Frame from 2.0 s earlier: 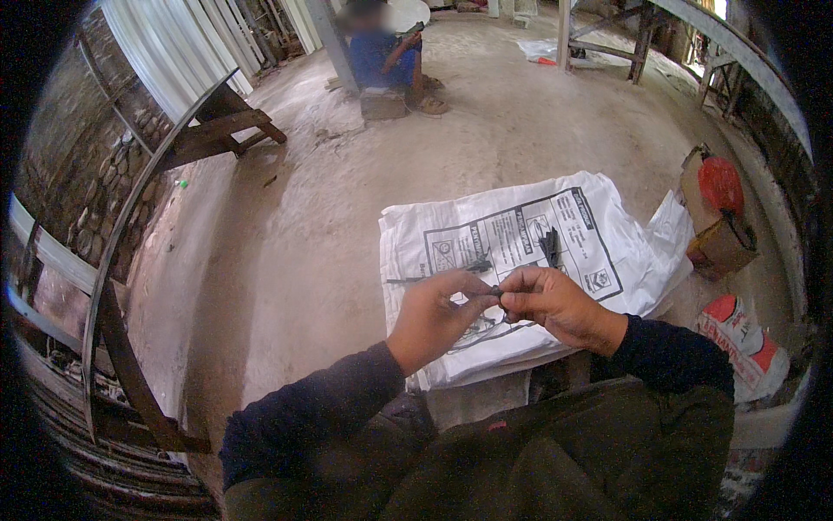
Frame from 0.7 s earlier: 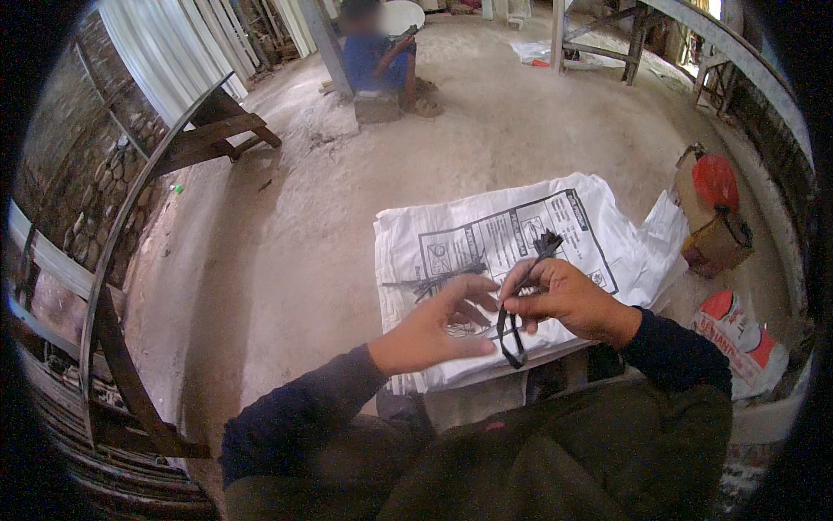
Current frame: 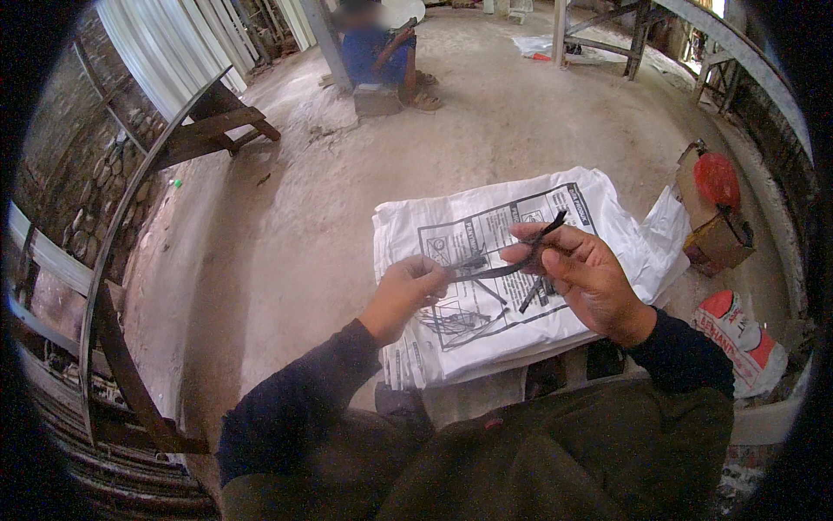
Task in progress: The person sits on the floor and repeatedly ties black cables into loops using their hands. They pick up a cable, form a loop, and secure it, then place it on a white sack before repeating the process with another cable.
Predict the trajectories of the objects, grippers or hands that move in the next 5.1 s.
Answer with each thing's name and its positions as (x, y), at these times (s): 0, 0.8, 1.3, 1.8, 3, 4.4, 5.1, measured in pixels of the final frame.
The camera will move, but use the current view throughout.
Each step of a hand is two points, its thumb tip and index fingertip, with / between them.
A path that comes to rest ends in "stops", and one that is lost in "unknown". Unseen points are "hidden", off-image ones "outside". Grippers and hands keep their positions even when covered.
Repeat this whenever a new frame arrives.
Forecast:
black cable strip: (505, 270) (501, 263) (491, 305) (518, 293) (521, 300) (514, 308) (478, 314)
left hand: (447, 273)/(447, 281) (457, 288)/(452, 287) (450, 282)/(452, 283) (486, 340)/(483, 338) (491, 351)/(490, 344) (495, 362)/(484, 357) (442, 286)/(441, 285)
right hand: (543, 255)/(518, 239) (539, 253)/(539, 240) (528, 343)/(518, 330) (534, 255)/(532, 242) (526, 266)/(535, 261) (518, 267)/(515, 254) (514, 346)/(499, 339)

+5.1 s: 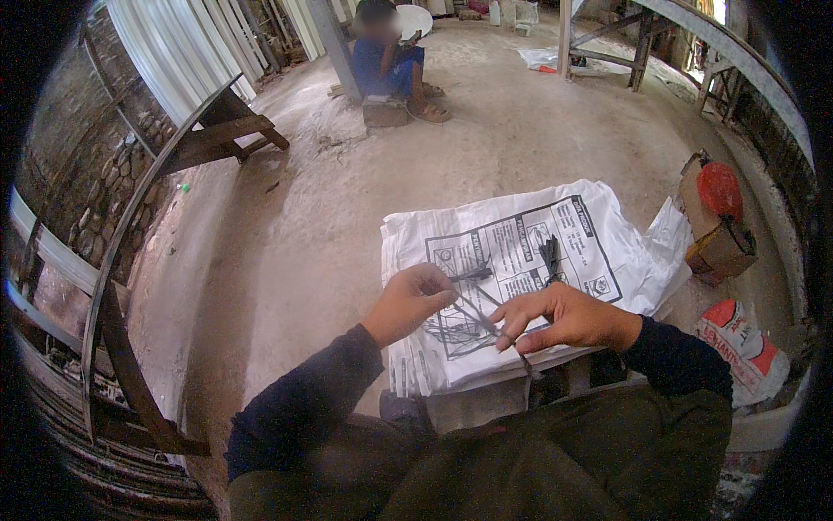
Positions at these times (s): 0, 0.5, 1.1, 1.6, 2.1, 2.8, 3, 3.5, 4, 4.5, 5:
black cable strip: (484, 322) (524, 333) (477, 307) (491, 302) (529, 312) (480, 306) (489, 300) (525, 337) (470, 306) (455, 323) (464, 331)
left hand: (450, 294)/(449, 294) (507, 382)/(507, 377) (453, 283)/(449, 288) (471, 306)/(468, 303) (524, 374)/(514, 373) (451, 282)/(449, 282) (471, 301)/(471, 300) (521, 391)/(518, 388) (437, 287)/(436, 291) (428, 298)/(427, 302) (429, 329)/(426, 329)
right hand: (519, 352)/(504, 345) (519, 293)/(520, 284) (522, 350)/(509, 339) (515, 310)/(530, 303) (517, 275)/(516, 262) (509, 336)/(499, 323) (511, 310)/(520, 305) (511, 302)/(501, 295) (505, 322)/(511, 335) (486, 346)/(502, 350) (493, 302)/(494, 294)

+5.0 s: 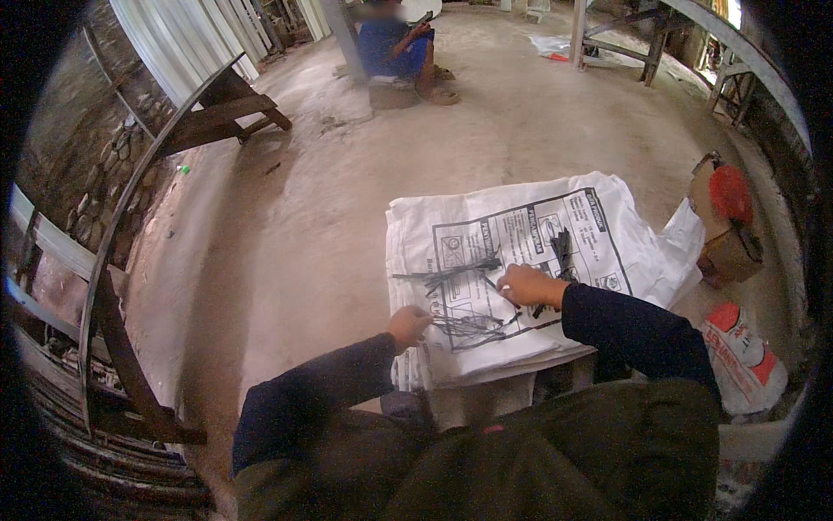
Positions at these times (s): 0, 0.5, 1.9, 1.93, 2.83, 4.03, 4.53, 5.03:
bundle of black cables: (450, 272) (454, 271) (473, 255) (471, 255) (493, 254) (496, 263) (480, 274) (480, 274)
black cable strip: hidden hidden hidden hidden (523, 251) (520, 247) (492, 275) (524, 310)
left hand: (432, 322)/(428, 321) (450, 302)/(447, 276) (463, 275)/(455, 269) (461, 274)/(453, 269) (497, 266)/(493, 261) (507, 260)/(498, 261) (451, 274)/(448, 272) (422, 295)/(427, 289)
right hand: (498, 295)/(499, 285) (483, 287)/(488, 283) (559, 224)/(561, 225) (564, 220)/(566, 221) (540, 248)/(537, 234) (533, 251)/(534, 243) (532, 287)/(528, 286) (579, 325)/(555, 317)

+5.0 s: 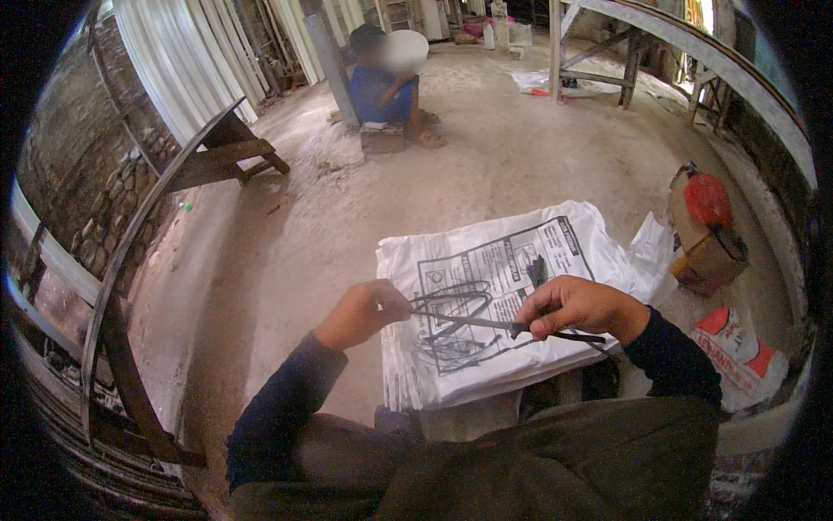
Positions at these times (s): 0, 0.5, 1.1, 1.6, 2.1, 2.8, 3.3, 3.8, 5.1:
black cable strip: (488, 323) (545, 326) (460, 313) (460, 326) (458, 326) (451, 344) (460, 338) stops
left hand: (403, 315)/(407, 310) (440, 317)/(445, 277) (455, 338)/(454, 336) (452, 329)/(453, 338) (449, 323)/(454, 327) (449, 329)/(444, 335) (458, 344)/(463, 336) stops
right hand: (532, 330)/(515, 327) (521, 316)/(527, 329) (471, 317)/(470, 337) (466, 342)/(465, 338) (464, 350)/(468, 349) (465, 365)/(465, 362) (470, 349)/(472, 343) (477, 349)/(479, 343) (475, 344)/(471, 337)

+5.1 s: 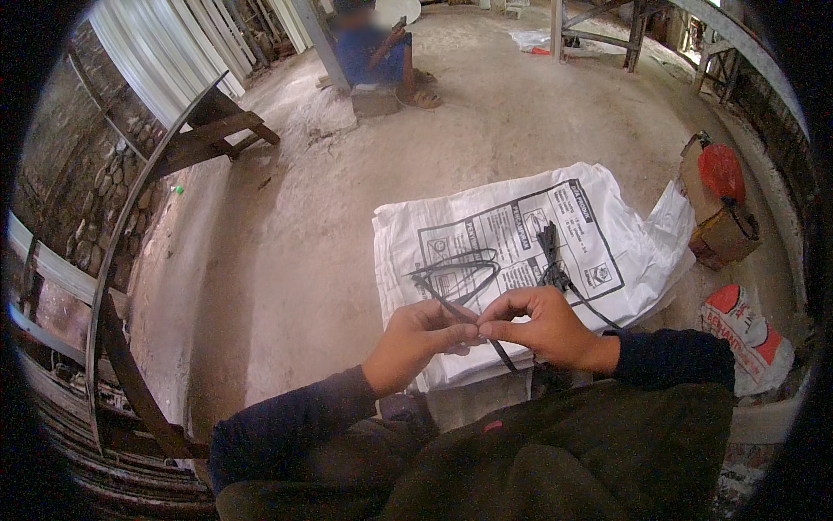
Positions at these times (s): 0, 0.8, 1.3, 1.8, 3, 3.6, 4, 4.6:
black cable strip: (478, 326) (477, 324) (460, 280) (414, 287) (488, 281) (476, 298) (481, 320) (437, 284)
left hand: (473, 329)/(473, 325) (470, 325)/(471, 322) (396, 261)/(409, 263) (328, 240)/(342, 249) (458, 303)/(454, 305) (444, 296)/(445, 293) (472, 317)/(486, 322) (469, 313)/(472, 315)
right hand: (488, 333)/(483, 324) (486, 335)/(482, 319) (488, 320)/(481, 329) (493, 313)/(489, 339) (495, 309)/(489, 296) (498, 299)/(492, 293) (500, 337)/(484, 337) (494, 342)/(484, 326)

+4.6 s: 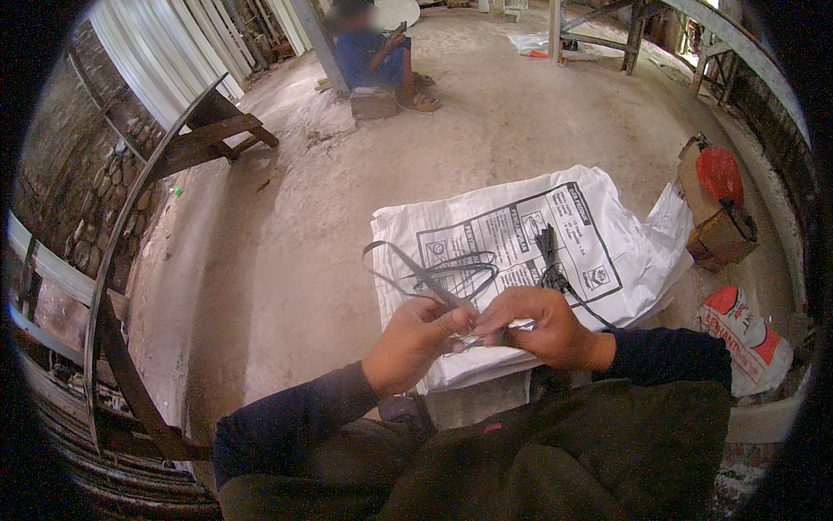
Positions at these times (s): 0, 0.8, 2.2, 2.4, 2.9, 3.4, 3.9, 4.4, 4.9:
black cable strip: (436, 287) (475, 280) (493, 279) (491, 283) (484, 326) (485, 324) stops
left hand: (468, 315)/(471, 317) (477, 327)/(466, 324) (476, 326)/(471, 314) (478, 326)/(472, 316) (487, 337)/(483, 323) (489, 346)/(479, 312) (478, 326)/(477, 301) (483, 334)/(468, 288) (480, 330)/(461, 284)
right hand: (493, 344)/(483, 328) (487, 328)/(480, 321) (494, 317)/(488, 304) (491, 321)/(489, 311) (492, 329)/(490, 321) (487, 333)/(488, 319) (488, 328)/(484, 318) (494, 325)/(489, 313) (492, 316)/(491, 311)

